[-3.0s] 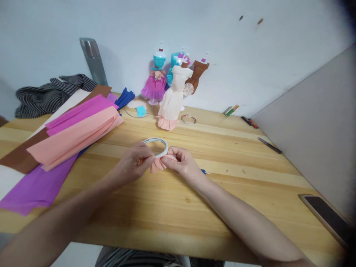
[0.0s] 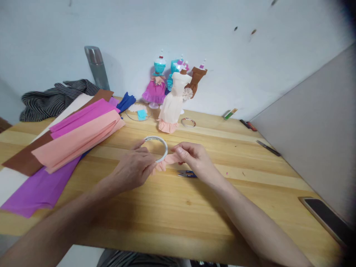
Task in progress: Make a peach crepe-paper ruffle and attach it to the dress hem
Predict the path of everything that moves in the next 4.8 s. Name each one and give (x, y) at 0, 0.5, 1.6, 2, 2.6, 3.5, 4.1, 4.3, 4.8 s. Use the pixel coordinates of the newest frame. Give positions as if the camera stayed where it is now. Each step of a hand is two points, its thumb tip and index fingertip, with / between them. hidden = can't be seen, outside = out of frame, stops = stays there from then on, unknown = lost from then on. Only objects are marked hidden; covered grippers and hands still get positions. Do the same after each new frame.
peach crepe-paper ruffle strip: (161, 165) (158, 164) (157, 166) (159, 167) (157, 166) (157, 169) stops
right hand: (175, 149)/(171, 157) (170, 163)/(178, 162) (169, 165)/(173, 165) (169, 163)/(169, 168) (167, 164)/(168, 170) (166, 165)/(166, 171) (166, 163)/(169, 166) (162, 163)/(172, 161) (167, 161)/(173, 161)

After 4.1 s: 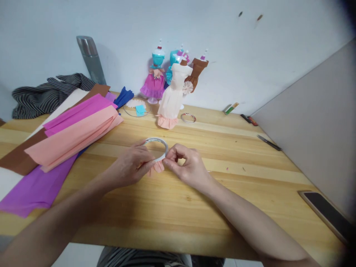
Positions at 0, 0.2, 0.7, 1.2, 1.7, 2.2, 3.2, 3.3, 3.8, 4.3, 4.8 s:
white tape roll: (155, 151) (154, 151) (155, 151) (156, 152) (156, 153) (152, 155) (157, 152) (157, 152) (158, 155) (167, 138) (159, 142)
peach crepe-paper ruffle strip: (157, 168) (158, 170) (156, 168) (156, 168) (155, 170) (156, 173) (155, 170) (155, 170) (156, 174) (160, 142) (152, 149)
right hand: (165, 160)/(169, 163) (162, 160)/(172, 158) (167, 158)/(173, 157) (166, 161)/(170, 163) (165, 163)/(169, 164) (163, 164)/(171, 162) (165, 164)/(168, 166) (166, 163)/(168, 166) (166, 163)/(171, 159) (172, 147)/(171, 150) (164, 153)/(163, 156)

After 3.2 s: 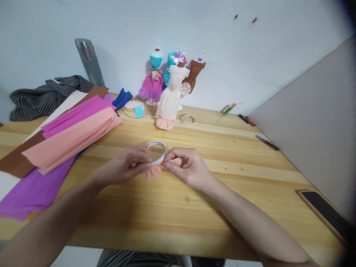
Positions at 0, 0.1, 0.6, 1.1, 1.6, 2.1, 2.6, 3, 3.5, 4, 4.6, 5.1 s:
white tape roll: (155, 154) (155, 154) (156, 156) (165, 139) (157, 143) (161, 141) (160, 141) (160, 140) (162, 140) (155, 155) (155, 152) (155, 152)
peach crepe-paper ruffle strip: (153, 171) (154, 171) (154, 175) (158, 143) (150, 150) (152, 149) (151, 150) (151, 152) (153, 150) (155, 172) (155, 168) (155, 168)
left hand: (153, 165)/(148, 175) (153, 165)/(147, 175) (154, 168)/(145, 180) (133, 135)/(138, 136) (162, 160)/(158, 158) (158, 157)/(155, 159) (163, 162)/(159, 162) (160, 158)/(157, 161) (158, 166)/(150, 189) (152, 165)/(145, 178) (153, 161)/(154, 173) (154, 161)/(151, 174)
right hand: (163, 165)/(166, 167) (164, 164)/(166, 167) (164, 164)/(170, 160) (170, 148)/(169, 151) (162, 154)/(161, 157) (164, 152)/(165, 154) (163, 152)/(163, 155) (162, 153)/(162, 155) (165, 153)/(163, 154) (163, 164)/(155, 157) (166, 157)/(165, 150) (164, 161)/(166, 165)

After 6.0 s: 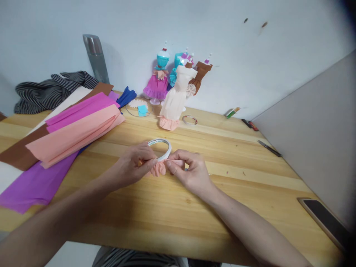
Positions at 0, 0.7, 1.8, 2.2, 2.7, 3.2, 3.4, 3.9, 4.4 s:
right hand: (166, 163)/(168, 168) (165, 161)/(173, 163) (166, 161)/(176, 164) (173, 156)/(176, 161) (173, 159)/(176, 164) (169, 158)/(174, 164) (168, 159)/(174, 165) (170, 162)/(171, 164) (171, 163)/(174, 166)

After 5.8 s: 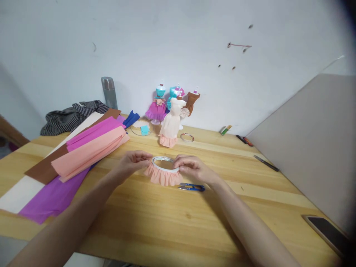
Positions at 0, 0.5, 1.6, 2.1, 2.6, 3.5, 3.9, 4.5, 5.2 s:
white tape roll: (165, 164) (170, 161) (192, 154) (191, 153) (183, 149) (182, 149) (180, 153) (180, 147) (182, 140)
peach crepe-paper ruffle strip: (161, 177) (164, 173) (185, 162) (184, 160) (178, 158) (176, 158) (175, 161) (172, 153) (173, 145)
left hand: (151, 162)/(152, 158) (151, 161)/(148, 158) (184, 91)/(179, 97) (181, 93)/(178, 96) (178, 94)/(177, 97) (173, 103)/(172, 112) (165, 144)/(165, 150) (167, 150)/(163, 148) (162, 141)/(159, 143)
right hand: (179, 168)/(175, 171) (183, 165)/(178, 169) (204, 164)/(198, 162) (204, 161)/(197, 163) (192, 157)/(188, 160) (190, 156)/(185, 159) (188, 159)/(185, 162) (192, 153)/(188, 157) (187, 146)/(185, 150)

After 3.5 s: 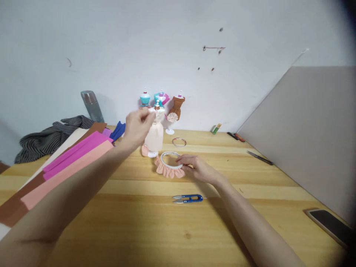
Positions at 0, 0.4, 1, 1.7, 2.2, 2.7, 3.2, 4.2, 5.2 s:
white tape roll: (172, 159) (170, 164) (171, 156) (172, 148) (171, 149) (171, 149) (171, 151) (177, 156) (182, 160)
peach crepe-paper ruffle strip: (167, 171) (165, 175) (163, 164) (163, 156) (162, 157) (161, 156) (161, 159) (164, 162) (167, 170)
left hand: (154, 115)/(154, 123) (152, 158)/(154, 163) (156, 162)/(153, 161) (151, 153)/(148, 156) (150, 153)/(145, 158) (146, 154)/(145, 158) (142, 154)/(141, 150) (152, 160)/(149, 164) (152, 165)/(151, 167)
right hand: (181, 167)/(176, 170) (179, 170)/(177, 174) (183, 162)/(180, 167) (177, 155)/(176, 160) (173, 157)/(176, 162) (174, 157)/(176, 162) (178, 158)/(177, 163) (178, 162)/(179, 164) (184, 173)/(185, 171)

